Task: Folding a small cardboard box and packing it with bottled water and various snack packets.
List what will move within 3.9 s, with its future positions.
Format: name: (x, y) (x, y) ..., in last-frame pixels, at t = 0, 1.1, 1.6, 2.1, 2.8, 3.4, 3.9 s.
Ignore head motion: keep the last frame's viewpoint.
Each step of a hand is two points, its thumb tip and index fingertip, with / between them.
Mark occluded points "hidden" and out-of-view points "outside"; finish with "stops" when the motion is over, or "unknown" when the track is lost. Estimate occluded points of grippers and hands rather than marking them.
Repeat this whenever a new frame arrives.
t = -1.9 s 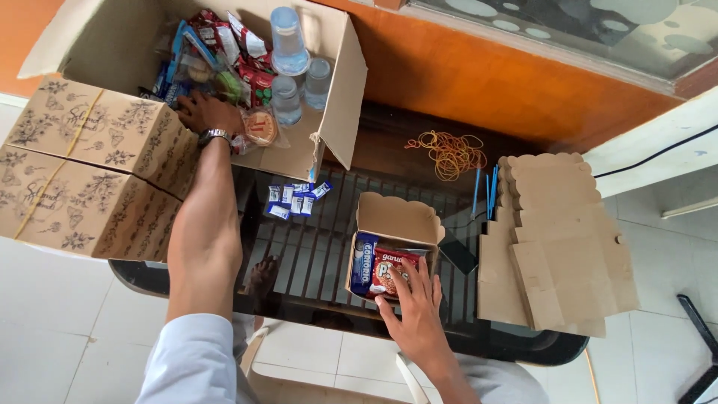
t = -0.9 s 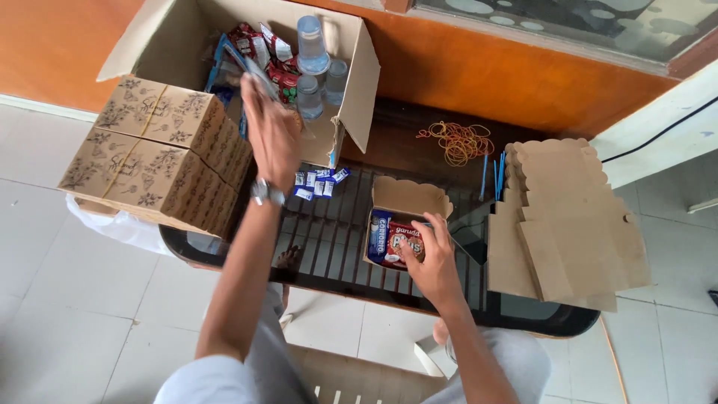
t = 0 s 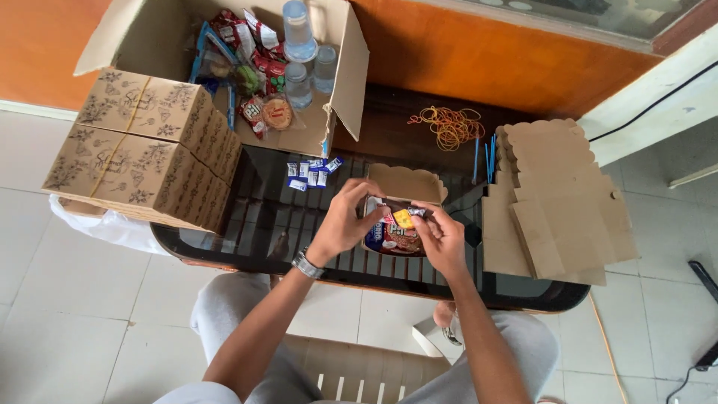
Superco biscuit packet: (398, 215) (377, 225) (381, 235) (404, 208) (407, 202) (390, 219) (386, 220)
left hand: (385, 211)/(384, 197) (376, 194)/(381, 198) (391, 204)/(398, 207) (397, 236)/(405, 204) (399, 228)/(403, 197) (375, 236)/(378, 202) (373, 243)/(381, 204)
right hand: (410, 220)/(410, 205) (400, 248)/(399, 251) (386, 260)/(393, 208) (399, 241)/(432, 183) (409, 232)/(437, 178) (389, 246)/(400, 202) (386, 243)/(401, 205)

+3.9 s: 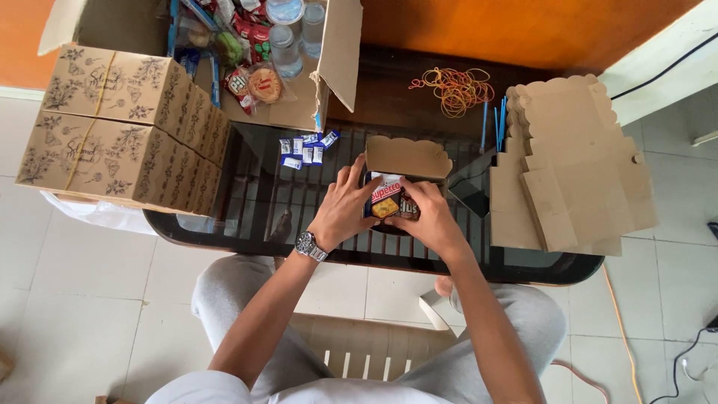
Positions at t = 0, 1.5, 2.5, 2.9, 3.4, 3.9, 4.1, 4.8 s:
left hand: (374, 223)/(380, 181) (396, 219)/(401, 188) (386, 225)/(392, 187) (382, 227)/(389, 187) (379, 225)/(388, 188) (379, 227)/(389, 189) (379, 228)/(390, 192) (390, 225)/(397, 195)
right hand: (387, 222)/(402, 181) (404, 223)/(402, 193) (394, 224)/(391, 192) (388, 226)/(390, 188) (385, 227)/(390, 191) (390, 230)/(395, 193) (408, 221)/(409, 197) (407, 222)/(422, 191)

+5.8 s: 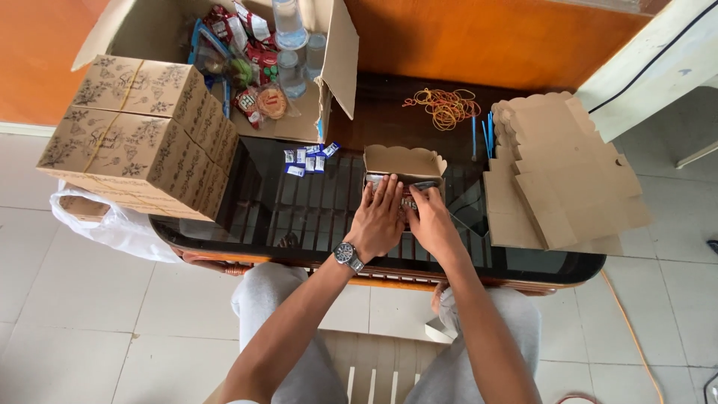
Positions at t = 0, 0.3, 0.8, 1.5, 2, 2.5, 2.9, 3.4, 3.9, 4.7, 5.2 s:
small blue and white candy packet: (289, 156) (289, 156) (289, 156) (289, 156) (289, 156) (289, 160) (319, 169) (371, 185) (414, 190) (403, 203) (403, 204)
left hand: (400, 217)/(402, 183) (402, 218)/(398, 183) (398, 226)/(394, 186) (395, 228)/(388, 187) (301, 189)/(300, 162) (294, 181)/(300, 178) (304, 186)/(299, 171) (370, 186)/(373, 180) (414, 216)/(419, 212) (394, 212)/(396, 196) (398, 210)/(400, 198)
right hand: (410, 207)/(411, 186) (394, 204)/(392, 180) (378, 218)/(393, 182) (378, 217)/(392, 185) (428, 190)/(438, 163) (424, 198)/(433, 175) (434, 194)/(435, 177) (418, 191)/(419, 179) (416, 195)/(415, 186) (410, 199)/(409, 195) (409, 200)/(406, 196)

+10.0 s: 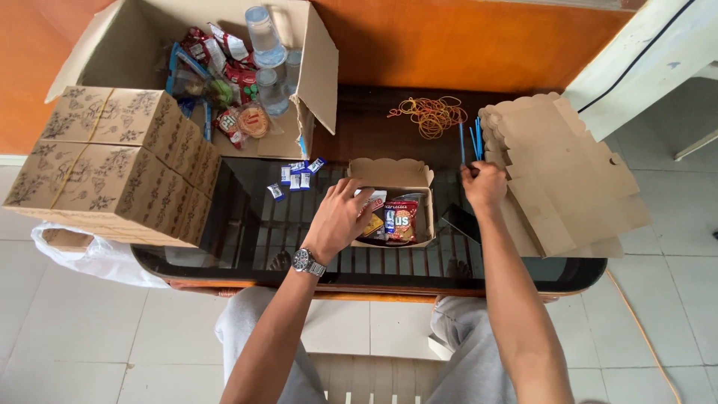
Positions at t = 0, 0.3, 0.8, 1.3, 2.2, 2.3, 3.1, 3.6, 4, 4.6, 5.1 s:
blue drinking straw: (462, 144) (463, 142) (460, 141) (404, 158) (406, 157) (406, 158) (397, 157) (388, 199) stops
left hand: (371, 207)/(372, 194) (369, 202)/(372, 188) (374, 201)/(378, 183) (375, 195)/(376, 180) (363, 193)/(366, 178) (363, 194)/(366, 179) (371, 180)/(371, 157) (369, 204)/(371, 196) (362, 202)/(362, 201) (346, 178)/(338, 175) (351, 170)/(344, 163)
right hand: (465, 170)/(470, 166) (462, 166)/(468, 164) (465, 165)/(469, 165) (446, 163)/(447, 156) (435, 171)/(434, 165) (437, 159)/(435, 160) (423, 170)/(420, 163) (413, 202)/(406, 199) (413, 204)/(407, 204) (429, 178)/(429, 175) (432, 182)/(437, 174)

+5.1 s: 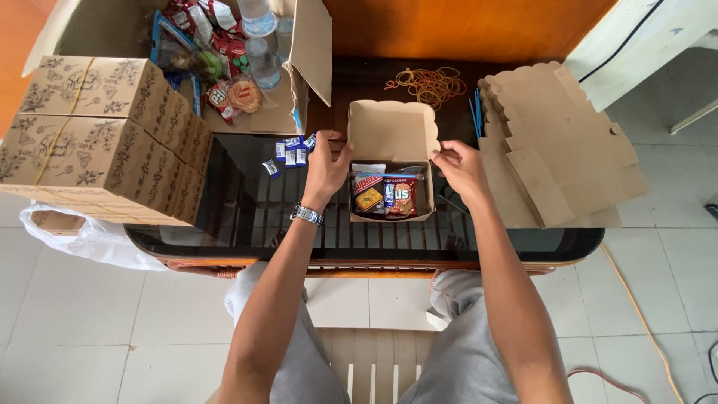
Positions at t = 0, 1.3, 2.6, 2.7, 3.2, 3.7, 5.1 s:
small brown cardboard snack box: (392, 174) (393, 175) (393, 180) (393, 179) (393, 178) (392, 184) (395, 190)
left hand: (347, 142)/(340, 136) (342, 157)/(344, 150) (348, 168)/(348, 161) (346, 168)/(346, 159) (346, 151)/(333, 146) (345, 173)/(352, 153) (379, 192)/(382, 177)
right hand: (430, 154)/(436, 146) (436, 160)/(439, 157) (438, 163)/(445, 160) (436, 165)/(444, 160) (433, 163)/(444, 163) (442, 171)/(442, 144) (436, 189)/(438, 170)

